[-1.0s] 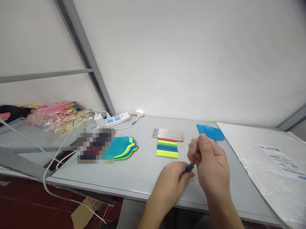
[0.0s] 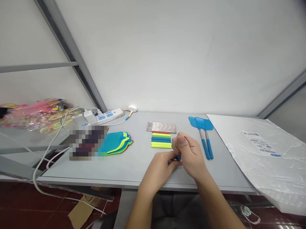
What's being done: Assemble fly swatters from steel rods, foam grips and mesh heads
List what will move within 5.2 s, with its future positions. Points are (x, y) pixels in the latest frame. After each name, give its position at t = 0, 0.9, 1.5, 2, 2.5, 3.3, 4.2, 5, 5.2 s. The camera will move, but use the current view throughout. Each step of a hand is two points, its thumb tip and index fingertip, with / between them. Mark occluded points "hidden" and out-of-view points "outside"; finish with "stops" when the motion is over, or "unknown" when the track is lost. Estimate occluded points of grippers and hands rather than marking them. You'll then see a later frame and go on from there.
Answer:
blue foam grip: (179, 158) (190, 155) (199, 153) (188, 155) (172, 153) (121, 141) (147, 149) (212, 177) (216, 175)
telescopic steel rod: hidden hidden hidden hidden (190, 141) (103, 146) (131, 162) (203, 182) (208, 180)
blue mesh swatter head: (111, 142) (111, 142) (111, 142) (111, 142) (111, 142) (100, 145) (123, 141) (186, 161) (191, 160)
neon yellow mesh swatter head: (118, 147) (118, 147) (118, 147) (118, 147) (118, 147) (107, 152) (118, 156) (139, 157) (137, 156)
left hand: (177, 161)/(179, 167) (178, 156)/(181, 162) (177, 154)/(182, 164) (179, 163)/(174, 171) (163, 158)/(156, 169) (101, 160)/(103, 159) (103, 160)/(108, 156) (137, 161)/(141, 153) (150, 160)/(155, 153)
right hand: (179, 137)/(182, 151) (175, 143)/(181, 158) (251, 139)/(240, 153) (224, 135)/(218, 147) (196, 134)/(188, 133) (118, 145)/(117, 140) (143, 143)/(138, 142) (202, 169)/(195, 162) (207, 167)/(200, 160)

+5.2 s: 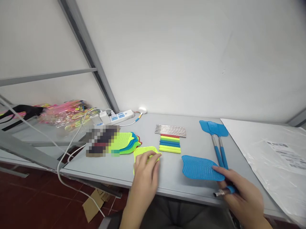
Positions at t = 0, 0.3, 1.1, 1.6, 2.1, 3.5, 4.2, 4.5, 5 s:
blue foam grip: (231, 189) (230, 193) (212, 172) (206, 173) hidden hidden hidden hidden hidden
telescopic steel rod: (221, 193) (217, 199) (195, 162) (192, 165) (194, 168) (179, 162) (159, 164) (164, 151) (142, 160)
blue mesh swatter head: (202, 169) (200, 166) (158, 151) (158, 151) (160, 149) (161, 139) (106, 135) (120, 124) (59, 138)
left hand: (158, 164)/(163, 156) (192, 173)/(206, 169) (150, 152)/(151, 143) (151, 154)/(151, 146) (167, 155)/(165, 147) (178, 157)/(183, 157) (127, 148)/(135, 148) (154, 145)/(163, 148) (104, 145)/(114, 151)
right hand: (220, 178)/(212, 169) (220, 179)/(211, 168) (207, 172)/(203, 164) (206, 176)/(200, 168) (205, 177)/(200, 170) (178, 165)/(178, 176) (181, 181)/(186, 192) (189, 173)/(184, 169) (200, 179)/(196, 182)

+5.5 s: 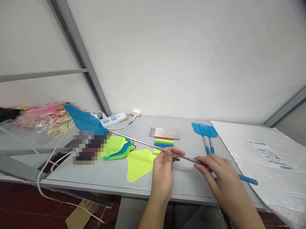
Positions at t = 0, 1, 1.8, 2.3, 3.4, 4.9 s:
blue foam grip: (246, 179) (237, 164) (269, 163) hidden hidden (234, 170)
telescopic steel rod: (160, 149) (151, 149) (159, 146) (216, 163) (230, 165) (183, 162)
blue mesh swatter head: (86, 121) (52, 129) (58, 128) (96, 150) (132, 151) (126, 154)
left hand: (167, 149)/(179, 152) (144, 145)/(152, 145) (146, 141)/(152, 141) (199, 156)/(211, 159) (145, 148)/(156, 140) (135, 151)/(145, 139)
right hand: (198, 166)/(195, 160) (227, 165)/(230, 163) (267, 163)/(305, 163) (233, 159)/(227, 156) (261, 164)/(259, 163) (225, 157)/(216, 158)

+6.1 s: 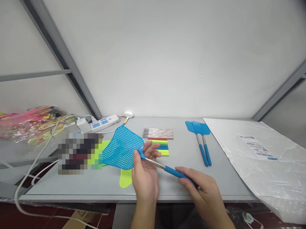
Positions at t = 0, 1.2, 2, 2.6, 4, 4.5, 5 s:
blue foam grip: (181, 176) (194, 144) (196, 148) (198, 148) (200, 148) (200, 149) (200, 154)
telescopic steel rod: (155, 163) (188, 135) (191, 137) stops
blue mesh swatter head: (122, 148) (182, 124) (185, 126) stops
left hand: (134, 150)/(149, 144) (174, 157)/(175, 150) (177, 157)/(179, 150) (178, 155)/(180, 150) (204, 161)/(206, 154) (204, 163)/(207, 156) (169, 175)/(174, 166)
right hand: (179, 180)/(175, 170) (195, 146)/(195, 148) (199, 150)/(199, 151) (199, 150)/(197, 147) (212, 156)/(210, 156) (212, 156)/(209, 157) (213, 157)/(212, 157)

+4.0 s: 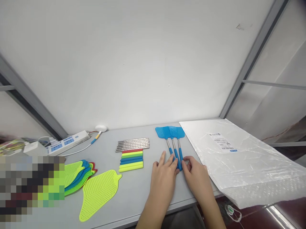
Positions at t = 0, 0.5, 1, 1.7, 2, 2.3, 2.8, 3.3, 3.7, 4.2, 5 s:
blue foam grip: (172, 155) (172, 156) (173, 162) stops
telescopic steel rod: hidden hidden (126, 144) (129, 142) (126, 137) (124, 131) (129, 168) (160, 159) (180, 163) (168, 165) (114, 180)
neon yellow foam grip: (131, 169) (131, 169) (131, 169) (131, 169) (131, 169) (131, 169) (131, 169) (138, 175) (160, 178) (158, 182) (149, 181)
left hand: (177, 168)/(179, 160) (177, 170)/(180, 162) (137, 193)/(143, 182) (107, 201)/(108, 188) (107, 197)/(109, 186) (115, 184)/(116, 171) (120, 189)/(123, 181) (145, 181)/(145, 173) (157, 181)/(163, 179) (160, 183)/(166, 189) (149, 181)/(157, 184)
right hand: (184, 161)/(183, 161) (183, 161)/(183, 162) (183, 163)/(185, 161) (132, 139)/(133, 134) unknown

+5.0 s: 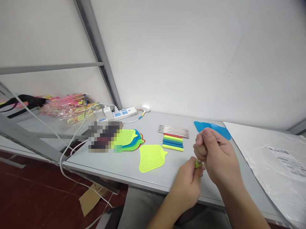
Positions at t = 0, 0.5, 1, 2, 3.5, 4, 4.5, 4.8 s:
neon yellow mesh swatter head: (152, 157) (152, 157) (152, 157) (152, 157) (176, 181) (159, 164) (151, 182) (152, 189)
telescopic steel rod: (211, 150) (206, 143) (203, 144) (220, 151) (203, 165) (199, 178) outside outside
neon yellow foam grip: (197, 164) (195, 163) (196, 164) (198, 165) (204, 177) (208, 188) hidden hidden
left hand: (203, 165)/(207, 171) (201, 164)/(209, 156) (202, 164)/(209, 158) (204, 165)/(209, 158) (177, 176)/(172, 157) (158, 168)/(152, 150) (148, 192)/(144, 157) (148, 199)/(146, 160)
right hand: (204, 131)/(199, 145) (192, 135)/(190, 147) (192, 137)/(191, 152) (203, 158)/(195, 156) (194, 175)/(191, 174) (201, 190)/(195, 182) outside/(214, 221) outside

